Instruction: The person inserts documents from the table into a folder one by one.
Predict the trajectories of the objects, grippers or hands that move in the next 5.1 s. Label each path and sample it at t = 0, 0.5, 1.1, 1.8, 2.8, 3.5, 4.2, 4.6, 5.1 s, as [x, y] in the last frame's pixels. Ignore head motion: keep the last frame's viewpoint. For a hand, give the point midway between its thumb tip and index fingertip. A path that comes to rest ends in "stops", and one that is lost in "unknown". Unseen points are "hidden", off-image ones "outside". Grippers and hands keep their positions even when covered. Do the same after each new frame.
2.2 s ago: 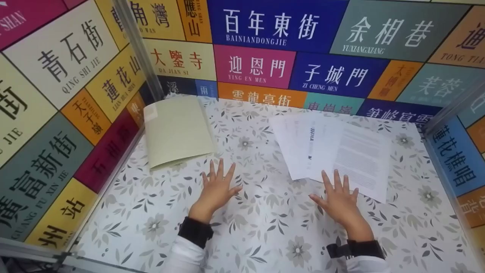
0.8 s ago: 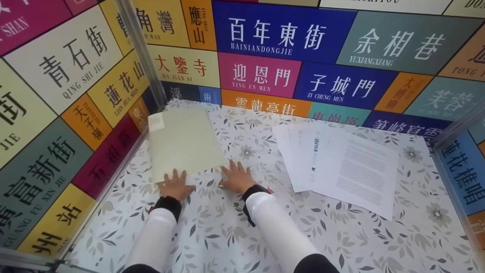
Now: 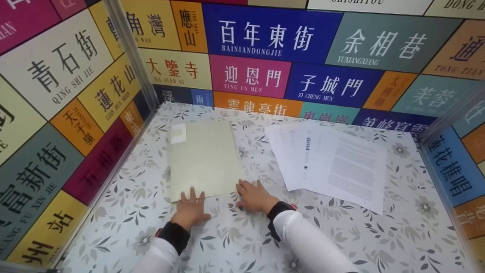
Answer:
pale green clip folder: [205, 159] [222, 174] [231, 181] [231, 183] [233, 177] [257, 176] [275, 195] [280, 201] [283, 203]
left hand: [212, 200] [227, 223] [223, 206] [205, 194] [207, 189] [225, 189] [241, 201] [246, 205] [251, 213]
right hand: [242, 190] [260, 213] [268, 226] [268, 226] [271, 220] [298, 196] [313, 208] [319, 212] [322, 217]

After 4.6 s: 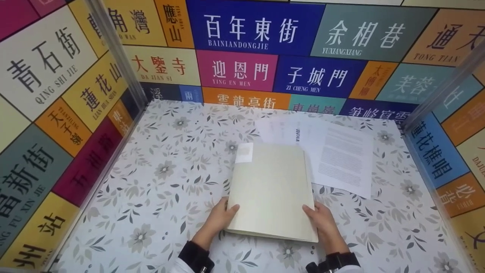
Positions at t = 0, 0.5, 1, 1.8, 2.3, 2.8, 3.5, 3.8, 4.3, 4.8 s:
pale green clip folder: [271, 190] [274, 193] [274, 192] [272, 191] [272, 188] [271, 186] [264, 183] [256, 185] [244, 186] [236, 186]
left hand: [239, 197] [244, 204] [272, 218] [276, 221] [273, 217] [268, 214] [254, 210] [241, 206] [216, 198] [185, 184]

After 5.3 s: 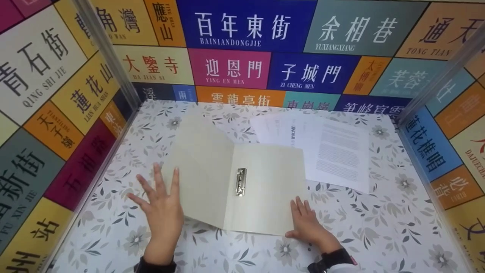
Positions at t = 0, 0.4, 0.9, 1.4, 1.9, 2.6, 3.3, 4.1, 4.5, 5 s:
left hand: [179, 179] [219, 193] [226, 196] [231, 197] [235, 199] stops

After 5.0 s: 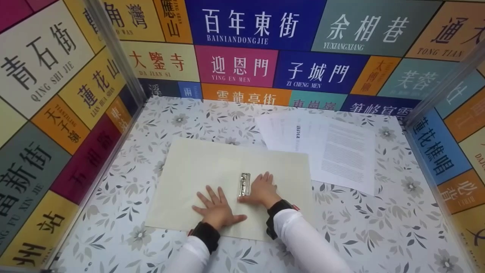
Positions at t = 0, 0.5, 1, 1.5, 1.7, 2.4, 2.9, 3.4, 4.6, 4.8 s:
right hand: [254, 183] [254, 184] [254, 184] [250, 178] [245, 179] [243, 170] [245, 160] [248, 161] [275, 147] [296, 143]

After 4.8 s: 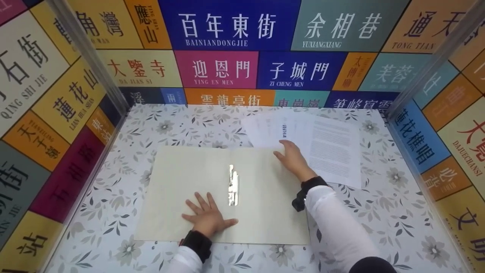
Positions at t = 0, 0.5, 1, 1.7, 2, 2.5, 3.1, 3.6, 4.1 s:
right hand: [282, 143] [340, 155] [355, 176] [355, 175] stops

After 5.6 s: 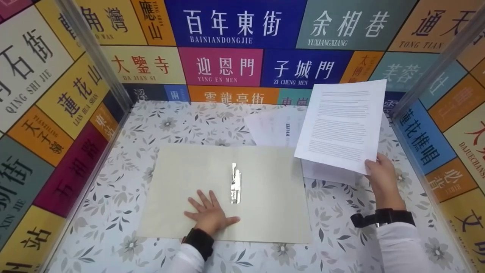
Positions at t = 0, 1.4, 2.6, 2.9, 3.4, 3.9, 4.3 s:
white printed text sheet: hidden [273, 183] [267, 190] stops

